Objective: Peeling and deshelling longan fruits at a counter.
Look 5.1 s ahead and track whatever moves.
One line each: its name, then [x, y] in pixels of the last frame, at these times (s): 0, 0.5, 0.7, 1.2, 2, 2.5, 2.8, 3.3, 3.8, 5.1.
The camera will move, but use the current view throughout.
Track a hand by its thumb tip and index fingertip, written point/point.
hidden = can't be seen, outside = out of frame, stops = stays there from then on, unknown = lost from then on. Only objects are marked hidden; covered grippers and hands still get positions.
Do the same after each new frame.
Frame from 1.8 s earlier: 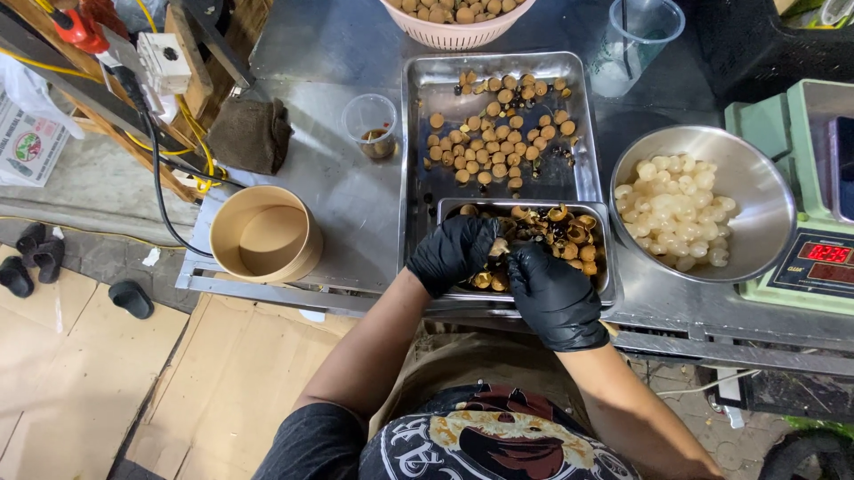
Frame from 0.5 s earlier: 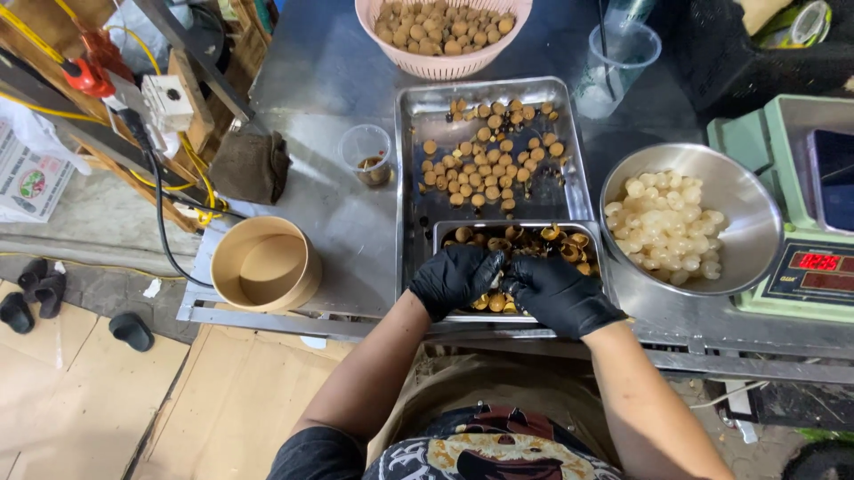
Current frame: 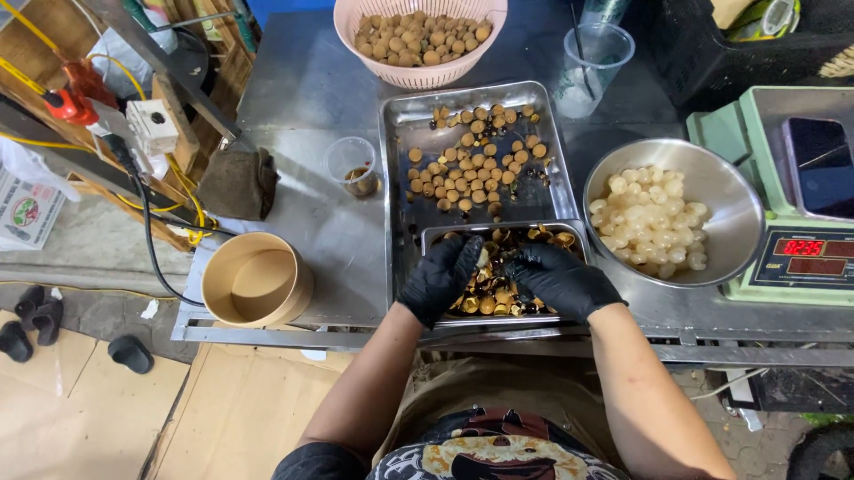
small pitting knife with wooden handle: [512, 260] [507, 260] [505, 267] [515, 249] [678, 202] [576, 268] [572, 271] [525, 255] [487, 273] [491, 264]
longan fruit: hidden hidden hidden hidden hidden hidden hidden [492, 229] [474, 264] [470, 253]
left hand: [477, 252]/[479, 243] [479, 271]/[477, 249] [478, 270]/[479, 258] [468, 260]/[465, 244] [442, 225]/[446, 210] [479, 174]/[485, 167] [487, 169]/[494, 153] [481, 234]/[494, 217] [457, 269]/[470, 246] [459, 262]/[464, 242]
right hand: [507, 268]/[505, 258] [499, 274]/[495, 243] [495, 276]/[493, 254] [503, 268]/[502, 240] [669, 208]/[679, 173] [564, 283]/[562, 245] [565, 286]/[562, 247] [536, 284]/[528, 260] [498, 299]/[471, 259] [504, 276]/[498, 242]

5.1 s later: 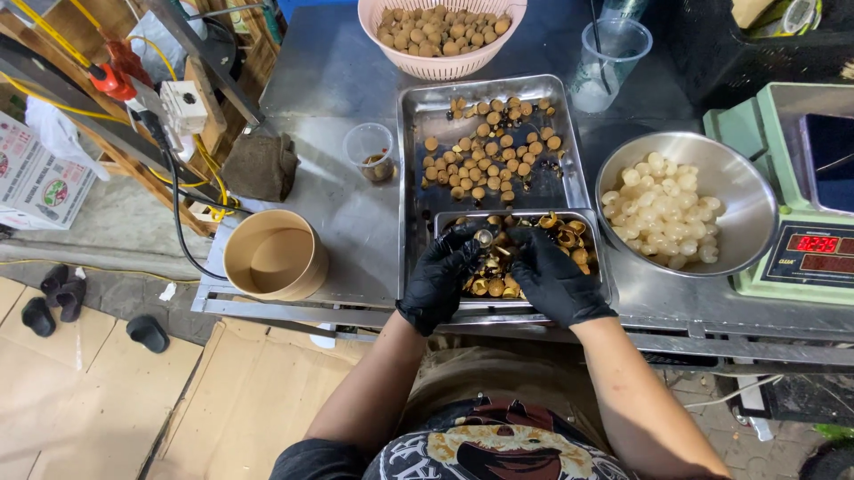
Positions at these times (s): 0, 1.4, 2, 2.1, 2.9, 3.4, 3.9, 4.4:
small pitting knife with wooden handle: [503, 251] [497, 249] [496, 258] [496, 258] [494, 257] [486, 261] [500, 245] [496, 250]
longan fruit: [483, 239] [484, 241] [484, 252] [486, 251] [484, 254] [475, 255] [491, 236] [485, 243]
left hand: [472, 247]/[477, 228] [479, 255]/[487, 232] [478, 249]/[494, 246] [481, 249]/[496, 247] [479, 242]/[486, 229] [475, 243]/[487, 219] [485, 234]/[495, 225] [477, 242]/[483, 228]
right hand: [515, 263]/[511, 229] [507, 267]/[505, 257] [507, 278]/[502, 265] [509, 277]/[504, 262] [506, 274]/[502, 258] [502, 276]/[497, 261] [511, 270]/[509, 244] [509, 268]/[505, 249]

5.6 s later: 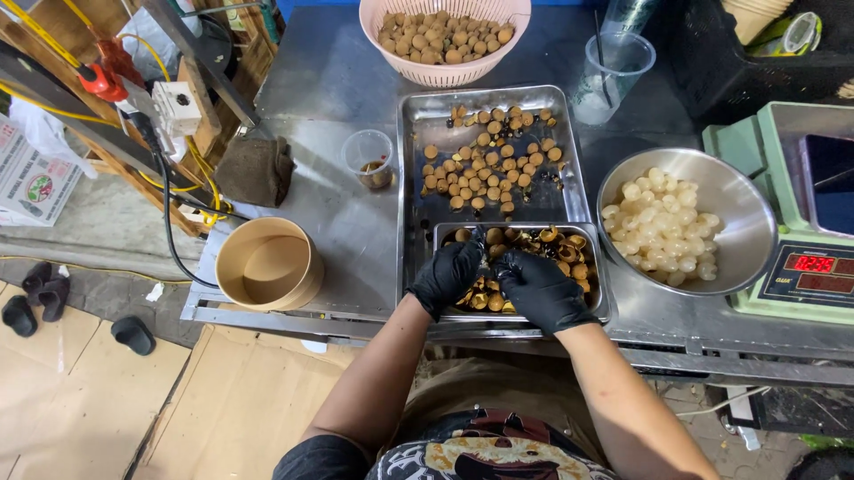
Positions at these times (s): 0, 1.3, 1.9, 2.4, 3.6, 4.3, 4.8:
small pitting knife with wooden handle: [495, 268] [499, 258] [500, 252] [492, 250] [519, 241] [616, 231] [531, 244]
longan fruit: [483, 265] [487, 252] [483, 249] [479, 241] [489, 251] hidden hidden
left hand: [479, 253]/[490, 240] [479, 244]/[490, 236] [477, 231]/[477, 228] [471, 229]/[482, 232] [480, 248]/[485, 234] [451, 164]/[453, 159] [429, 151]/[431, 146]
right hand: [501, 275]/[496, 273] [511, 265]/[504, 256] [506, 264]/[502, 254] [500, 266]/[499, 257] [502, 262]/[502, 243] [603, 242]/[612, 214] [541, 265]/[527, 238]

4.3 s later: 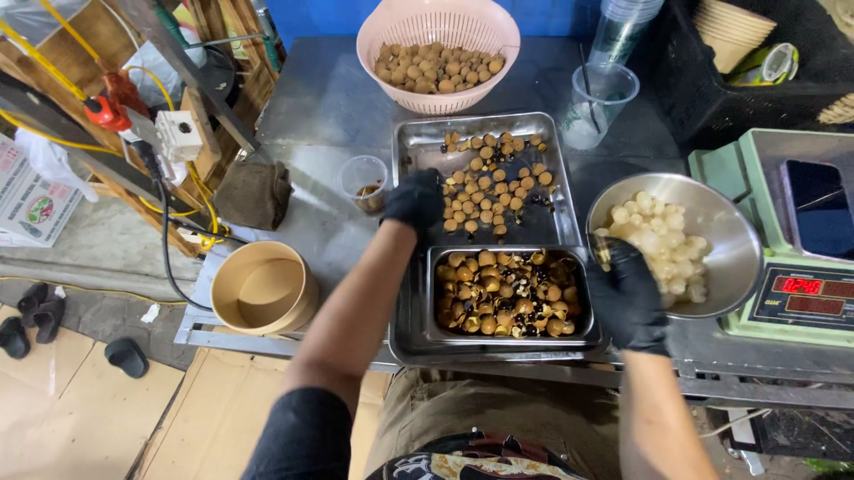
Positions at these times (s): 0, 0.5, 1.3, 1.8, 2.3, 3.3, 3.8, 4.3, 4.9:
small pitting knife with wooden handle: [603, 256] [520, 269] [502, 293] [504, 282] [488, 307] [508, 288] [492, 285] [494, 281] [497, 279]
longan fruit: hidden hidden hidden [461, 255] [481, 293] [479, 285] [478, 273] [482, 272] [488, 274]
left hand: [442, 189]/[445, 184] [422, 175]/[423, 170] [441, 174]/[443, 163] [445, 272]/[458, 239] [468, 299]/[479, 278] [469, 290]/[479, 273] [471, 289]/[473, 262] [479, 287]/[479, 264] [483, 294]/[481, 270]
right hand: [591, 267]/[599, 239] [531, 291]/[516, 264] [503, 314]/[497, 291] [511, 302]/[504, 272] [511, 336]/[475, 292] [517, 295]/[501, 266] [503, 303]/[499, 292] [502, 298]/[497, 293] [503, 294]/[500, 287]

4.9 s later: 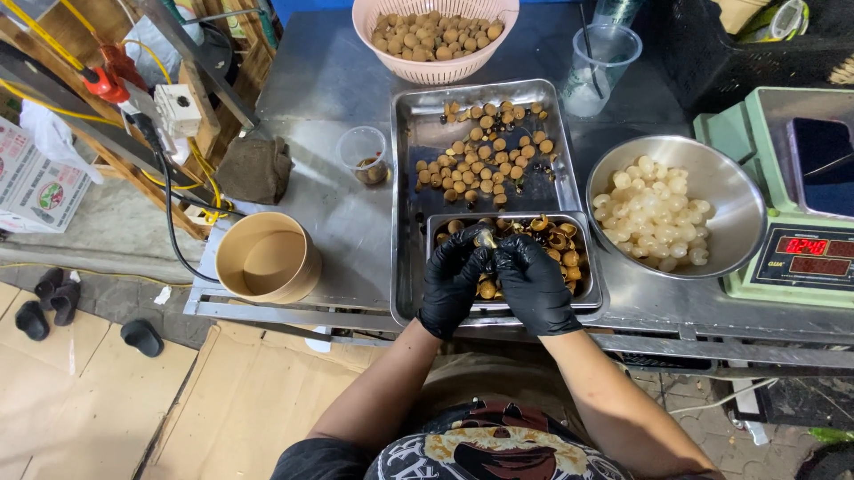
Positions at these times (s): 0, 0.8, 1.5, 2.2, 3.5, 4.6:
left hand: [479, 258]/[477, 235] [461, 248]/[480, 241] [466, 243]/[467, 223] [477, 239]/[481, 232] [479, 230]/[485, 240] [488, 240]/[486, 221]

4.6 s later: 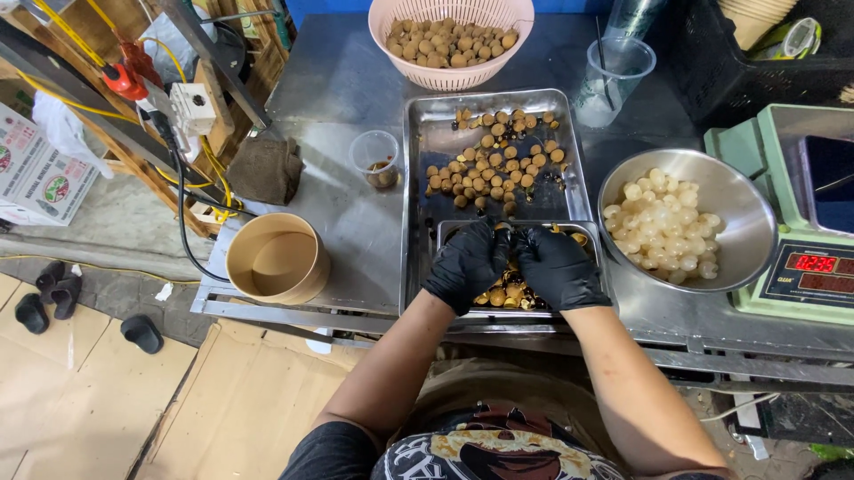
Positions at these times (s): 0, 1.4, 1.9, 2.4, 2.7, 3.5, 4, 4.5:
small pitting knife with wooden handle: hidden [526, 238] [522, 242] [702, 204] [626, 218] [546, 229] [569, 255] [558, 248]
left hand: [504, 242]/[502, 223] [482, 244]/[485, 228] [483, 249]/[488, 238] [470, 234]/[468, 218] [476, 168]/[483, 160] [495, 279]/[479, 223] [430, 176]/[435, 169] [457, 180]/[456, 164]
right hand: [518, 247]/[519, 244] [515, 253]/[514, 238] [509, 255]/[505, 234] [672, 210]/[687, 195] [612, 231]/[616, 213] [540, 251]/[539, 217] [560, 274]/[559, 247] [565, 269]/[555, 246]

